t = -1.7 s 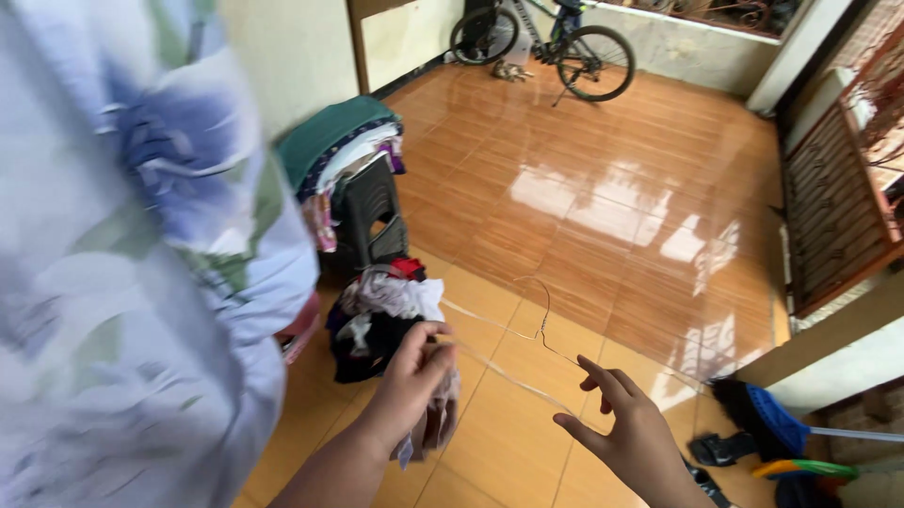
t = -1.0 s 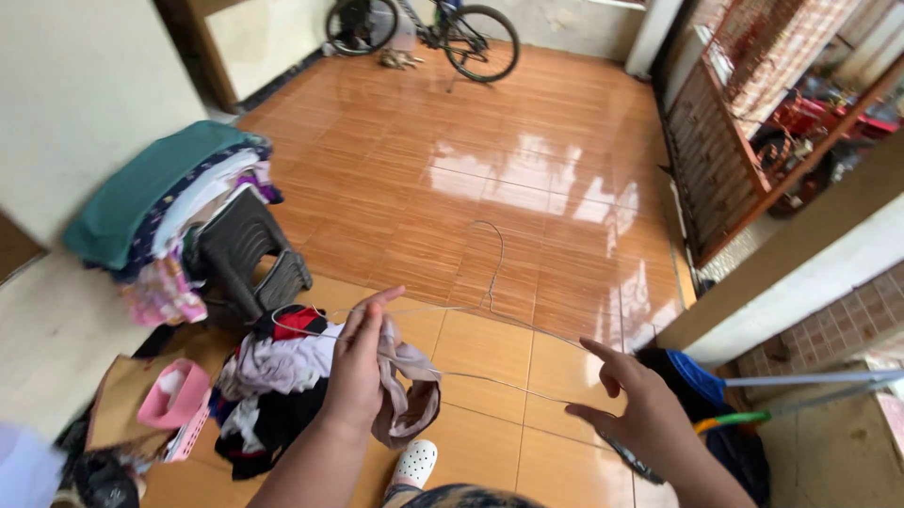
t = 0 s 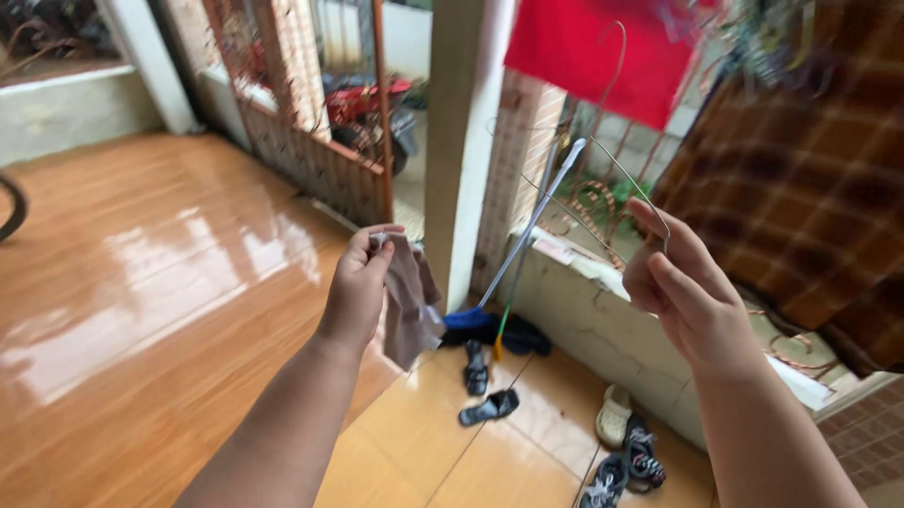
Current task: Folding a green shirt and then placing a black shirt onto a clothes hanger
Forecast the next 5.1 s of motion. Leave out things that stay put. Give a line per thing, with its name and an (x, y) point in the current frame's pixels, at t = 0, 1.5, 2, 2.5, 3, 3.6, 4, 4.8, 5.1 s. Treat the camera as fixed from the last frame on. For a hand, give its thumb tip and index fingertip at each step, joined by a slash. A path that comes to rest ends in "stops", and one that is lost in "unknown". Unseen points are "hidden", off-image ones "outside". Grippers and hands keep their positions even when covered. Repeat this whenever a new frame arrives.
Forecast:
thin pale wire hanger: (588, 190) outside outside hidden hidden hidden hidden hidden hidden
mauve underwear: (408, 301) (492, 123) (512, 141) (524, 195) (390, 388) outside outside outside outside
left hand: (390, 244)/(399, 230) (539, 64)/(550, 60) (558, 91)/(568, 92) (558, 176)/(556, 188) (416, 362)/(447, 366) outside outside outside outside
right hand: (659, 257)/(636, 202) outside outside (567, 144)/(601, 132) (418, 424)/(418, 438) outside outside outside outside

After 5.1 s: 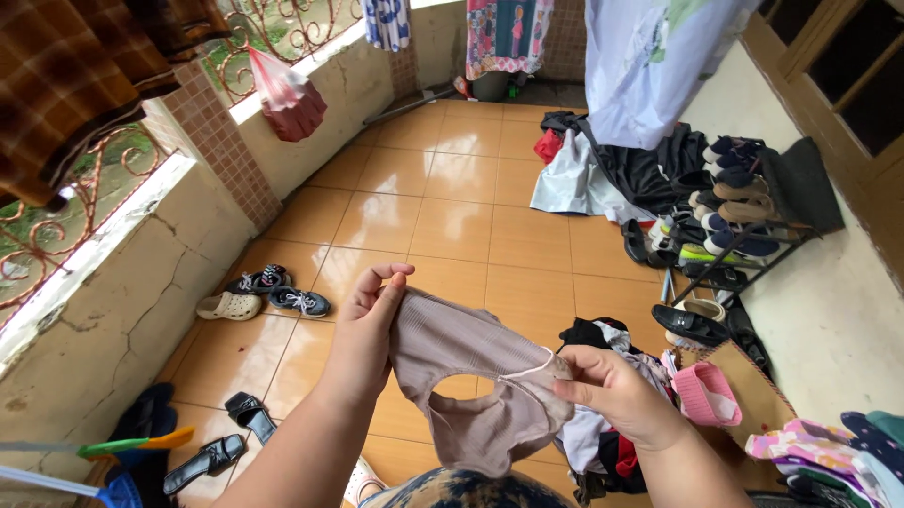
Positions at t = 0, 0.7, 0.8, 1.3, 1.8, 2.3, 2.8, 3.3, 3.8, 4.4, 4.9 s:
mauve underwear: (473, 378) (467, 389) (478, 386) (521, 400) (477, 361) (398, 332) (397, 346) (477, 355) (530, 336) (557, 332) (621, 442)
left hand: (401, 275)/(405, 271) (503, 451)/(531, 410) (472, 420)/(489, 410) (477, 406)/(476, 340) (397, 335)/(422, 308) (395, 346)/(419, 313) (371, 307)/(373, 259) (398, 309)/(411, 303) (468, 369)/(464, 365) (480, 249)/(475, 245) (559, 313)/(565, 325)
right hand: (554, 386)/(554, 384) (472, 381)/(447, 360) (492, 399)/(461, 373) (496, 373)/(474, 344) (506, 389)/(495, 331) (499, 357)/(484, 329) (470, 412)/(463, 403) (562, 338)/(552, 314) (596, 292)/(598, 263) (679, 427)/(691, 417) outside

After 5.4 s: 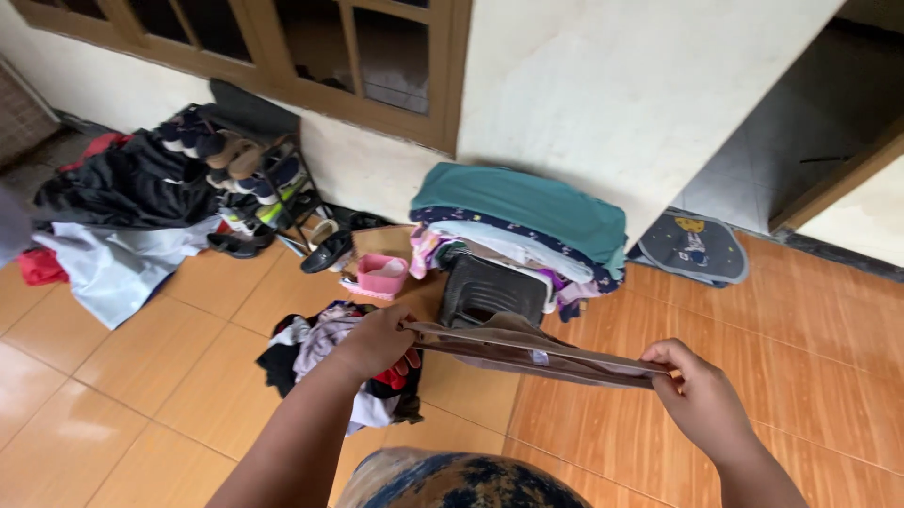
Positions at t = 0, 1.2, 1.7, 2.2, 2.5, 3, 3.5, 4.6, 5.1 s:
mauve underwear: (534, 351) (547, 153) (528, 196) (523, 197) (524, 194) (524, 192) (530, 191) stops
left hand: (399, 337)/(416, 339) (473, 162)/(479, 157) (462, 206)/(465, 211) (469, 221)/(471, 209) (466, 211)/(466, 209) (499, 200)/(498, 198) (529, 212)/(539, 192) (526, 219)/(531, 200) (479, 216)/(481, 192)
right hand: (658, 374)/(646, 365) (611, 201)/(609, 193) (584, 250)/(583, 252) (559, 243)/(561, 234) (566, 239)/(566, 237) (547, 218)/(546, 211) (552, 221)/(555, 211) (564, 228)/(574, 208) (600, 253)/(607, 221)

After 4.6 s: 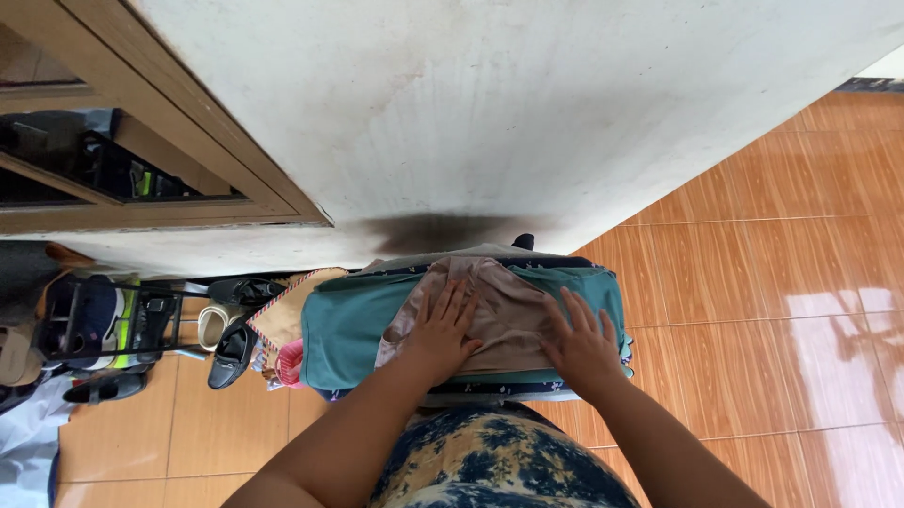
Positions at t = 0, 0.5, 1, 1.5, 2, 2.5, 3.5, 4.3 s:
left hand: (483, 341)/(477, 296) (415, 357)/(400, 318) (445, 494)/(385, 465) outside outside outside outside outside
right hand: (542, 343)/(545, 299) (597, 348)/(594, 295) (594, 380)/(579, 329) (533, 494)/(493, 454) outside outside outside outside

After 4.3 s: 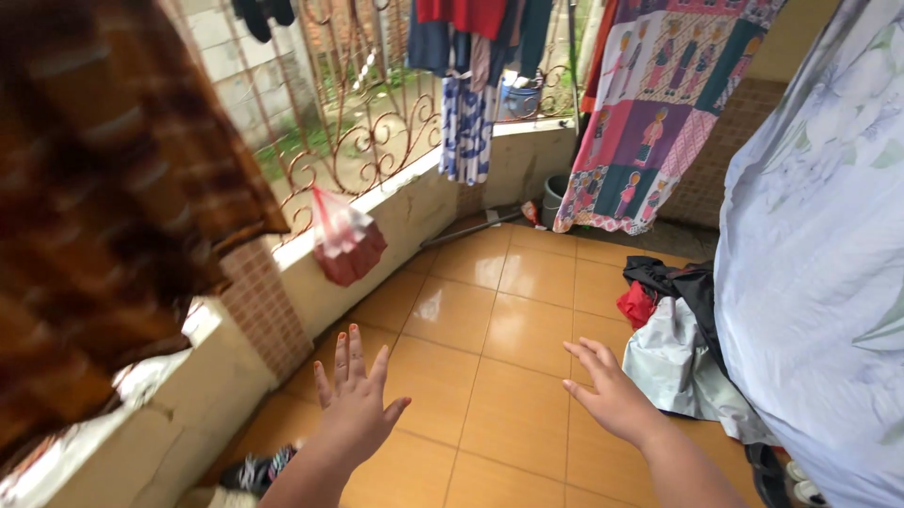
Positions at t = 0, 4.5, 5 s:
black shorts: hidden outside (644, 54)
right hand: (567, 385)/(565, 347) outside outside

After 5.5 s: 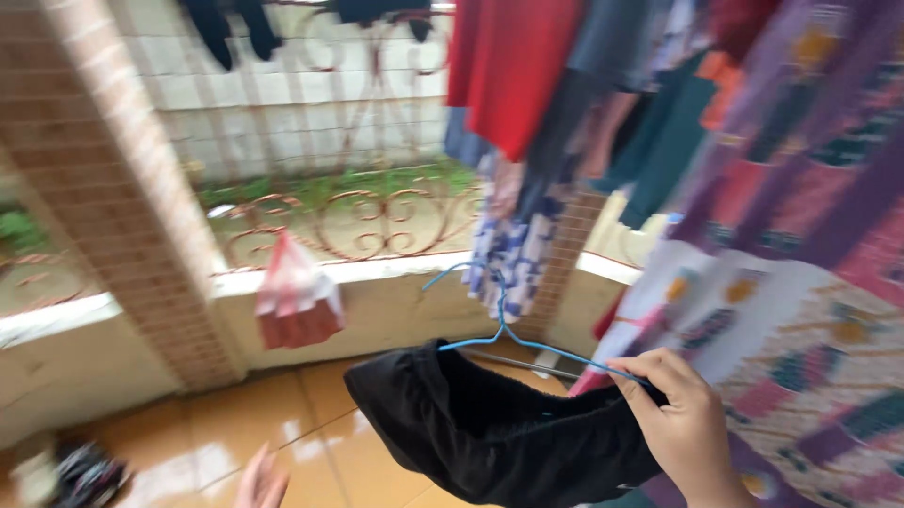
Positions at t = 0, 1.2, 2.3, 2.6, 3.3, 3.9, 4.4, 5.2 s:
black shorts: (501, 430) outside outside outside outside hidden hidden hidden
blue wire hanger: (506, 350) outside outside outside outside hidden hidden hidden
right hand: (616, 375)/(610, 365) outside outside outside outside unknown

